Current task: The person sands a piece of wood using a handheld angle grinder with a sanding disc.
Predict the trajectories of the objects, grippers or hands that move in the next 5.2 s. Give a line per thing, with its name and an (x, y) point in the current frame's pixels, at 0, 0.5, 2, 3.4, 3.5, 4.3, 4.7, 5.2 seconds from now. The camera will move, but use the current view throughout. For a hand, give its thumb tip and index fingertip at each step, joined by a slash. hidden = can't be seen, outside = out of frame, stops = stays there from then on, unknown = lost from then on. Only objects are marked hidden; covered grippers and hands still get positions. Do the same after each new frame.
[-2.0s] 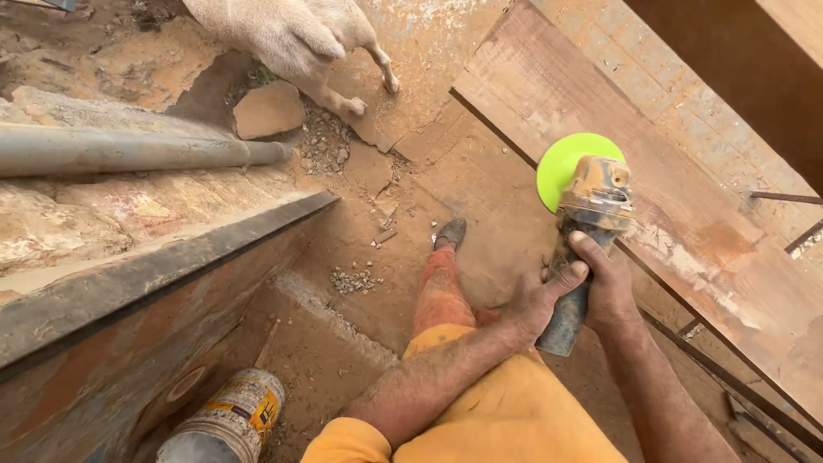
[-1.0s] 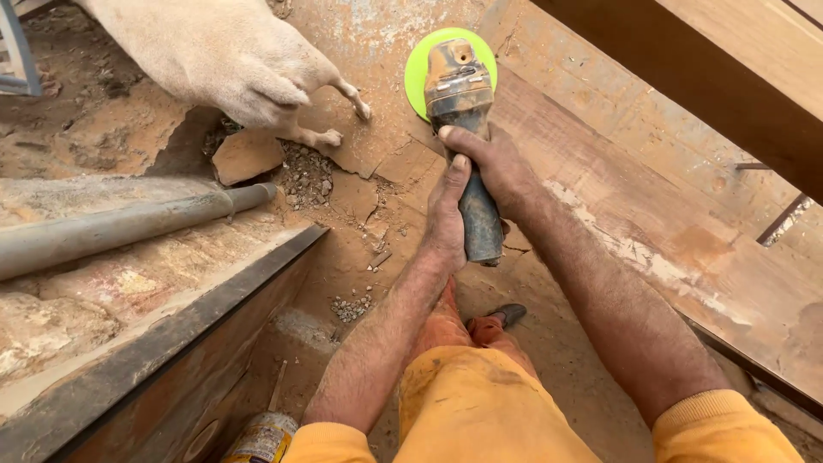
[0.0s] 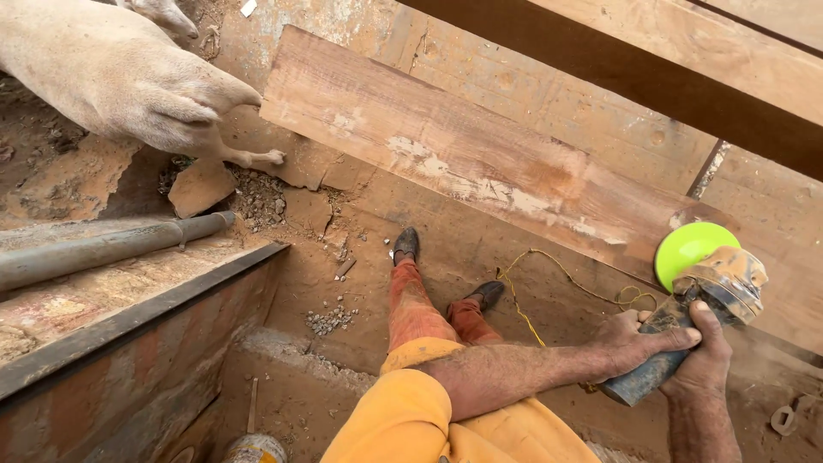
angle grinder with green sanding disc: (694, 302) (360, 145) (453, 226) (470, 244) (472, 244) (416, 237) (413, 234) (552, 288)
left hand: (685, 336)/(660, 333) (356, 182)/(398, 183) (451, 264)/(468, 263) (452, 284)/(464, 272) (457, 286)/(468, 275) (414, 281)/(437, 273) (409, 275)/(437, 268) (539, 335)/(544, 328)
right hand: (695, 302)/(668, 291) (345, 160)/(370, 163) (441, 237)/(447, 235) (453, 259)/(452, 258) (456, 261)/(456, 257) (411, 258)/(420, 247) (401, 254)/(411, 245) (537, 307)/(533, 301)

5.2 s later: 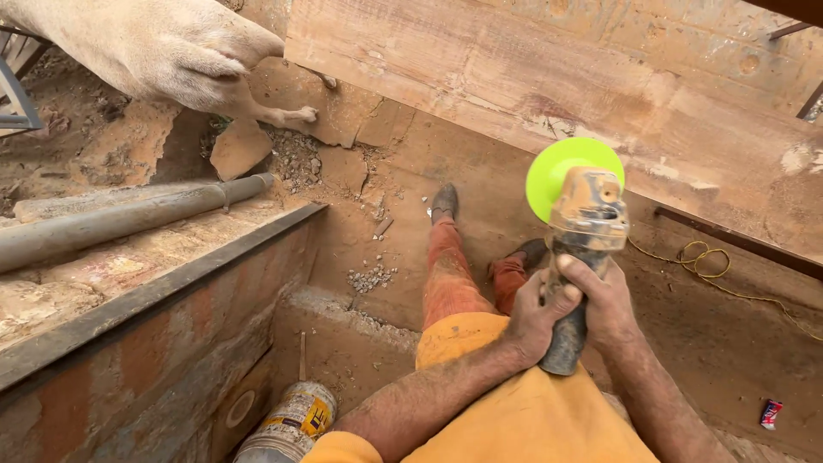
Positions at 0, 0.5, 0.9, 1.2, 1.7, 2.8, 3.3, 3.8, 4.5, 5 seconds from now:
angle grinder with green sanding disc: (583, 239) (492, 203) (588, 220) (557, 206) (534, 209) (570, 231) (540, 219) (701, 285) (670, 211) (419, 96)
left hand: (571, 290)/(574, 284) (498, 248)/(509, 246) (570, 261)/(568, 254) (547, 251)/(547, 249) (526, 256)/(528, 251) (548, 272)/(542, 268) (531, 267)/(541, 259) (686, 321)/(660, 319) (651, 247)/(628, 251) (418, 141)/(454, 145)
right hand: (567, 261)/(561, 256) (485, 220)/(487, 214) (573, 232)/(564, 228) (544, 224)/(537, 222) (520, 228)/(516, 223) (553, 246)/(544, 246) (525, 243)/(528, 226) (690, 290)/(668, 283) (661, 215)/(639, 215) (412, 114)/(423, 102)

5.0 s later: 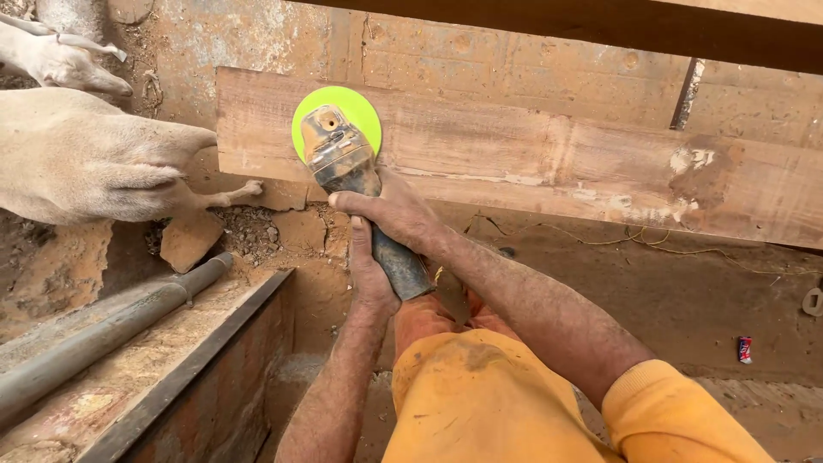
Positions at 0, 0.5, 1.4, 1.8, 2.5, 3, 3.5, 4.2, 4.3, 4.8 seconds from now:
angle grinder with green sanding disc: (350, 176) (635, 198) (489, 237) (652, 275) (318, 223) (639, 256) (771, 267) (629, 242) (592, 214) (651, 220)
left hand: (359, 220)/(399, 208) (632, 242)/(617, 246) (489, 283)/(500, 272) (638, 318)/(614, 311) (326, 271)/(370, 246) (636, 302)/(618, 293) (723, 353)/(678, 275) (633, 321)/(602, 279) (603, 306)/(584, 266) (661, 304)/(627, 261)
right hand: (344, 203)/(357, 177) (632, 210)/(614, 209) (479, 260)/(479, 243) (638, 281)/(616, 273) (309, 255)/(332, 226) (632, 272)/(616, 266) (773, 287)/(732, 272) (651, 250)/(614, 241) (607, 232)/(580, 217) (643, 229)/(620, 224)

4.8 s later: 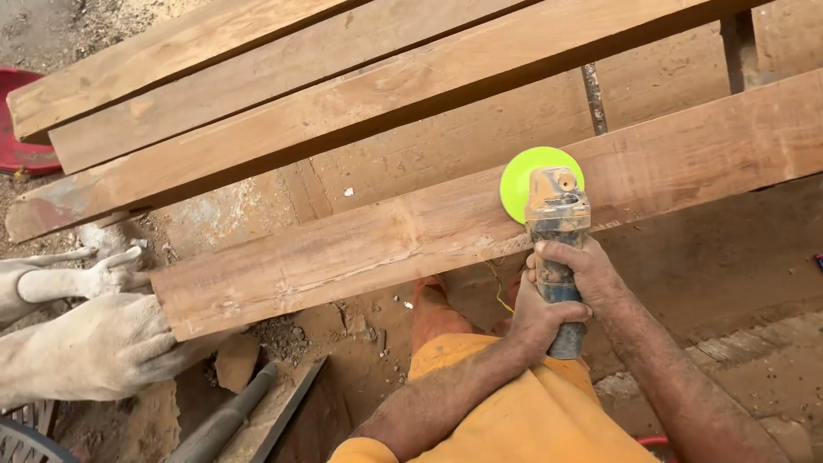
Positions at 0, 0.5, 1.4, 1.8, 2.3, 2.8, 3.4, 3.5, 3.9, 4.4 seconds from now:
angle grinder with green sanding disc: (554, 231) (615, 218) (549, 229) (564, 227) (571, 229) (599, 230) (623, 232) (585, 244) (577, 247) (561, 251)
left hand: (580, 309)/(552, 271) (658, 285)/(622, 252) (611, 292)/(584, 266) (629, 291)/(592, 260) (635, 296)/(598, 266) (652, 300)/(612, 270) (664, 310)/(625, 279) (650, 312)/(621, 282) (636, 318)/(606, 289) (623, 324)/(588, 293)
right hand: (538, 246)/(532, 240) (600, 231)/(592, 226) (551, 247)/(546, 243) (566, 245)/(560, 235) (575, 249)/(570, 245) (589, 256)/(580, 248) (616, 249)/(607, 248) (591, 262)/(584, 259) (580, 268)/(575, 266) (565, 276)/(559, 274)

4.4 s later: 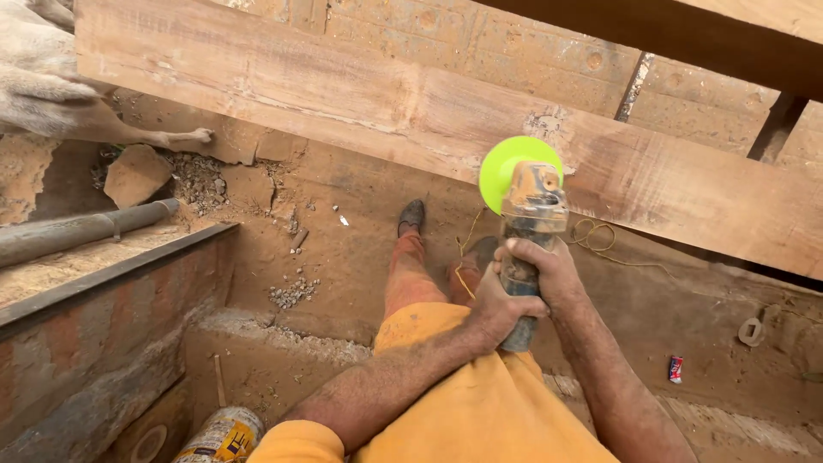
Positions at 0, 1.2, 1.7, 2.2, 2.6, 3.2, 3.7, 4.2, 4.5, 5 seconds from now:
angle grinder with green sanding disc: (529, 226) (531, 250) (520, 252) (521, 256) (615, 290) (532, 252) (597, 276) (507, 244) (662, 308) (516, 231)
left hand: (552, 318)/(530, 280) (560, 333)/(544, 298) (553, 334)/(536, 302) (552, 337)/(534, 303) (601, 367)/(578, 320) (552, 333)/(538, 292) (592, 361)/(572, 319) (535, 328)/(527, 297) (651, 393)/(627, 348) (550, 310)/(529, 277)
right hand: (522, 250)/(514, 248) (527, 269)/(522, 262) (507, 271)/(504, 267) (513, 275)/(510, 270) (589, 298)/(578, 289) (513, 277)/(509, 261) (578, 291)/(570, 281) (489, 274)/(488, 254) (640, 323)/(629, 313) (513, 248)/(502, 245)

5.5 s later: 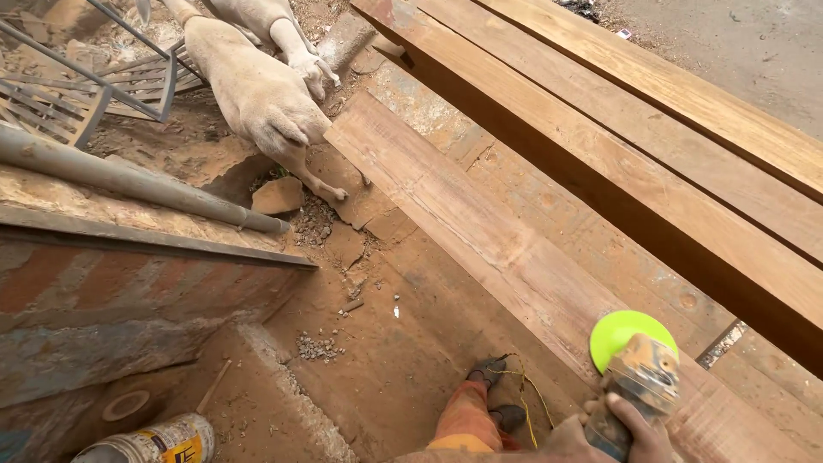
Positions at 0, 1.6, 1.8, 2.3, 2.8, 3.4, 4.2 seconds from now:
angle grinder with green sanding disc: (634, 392) (700, 416) (643, 406) outside (601, 361) (655, 433) outside
left hand: (590, 435)/(583, 407) outside/(674, 447) (652, 452)/(644, 442) outside (615, 413)/(607, 407) outside outside
right hand: (604, 391)/(598, 380) (695, 429)/(671, 415) (639, 412)/(623, 402) outside (592, 380)/(590, 368) (637, 441)/(628, 430) outside

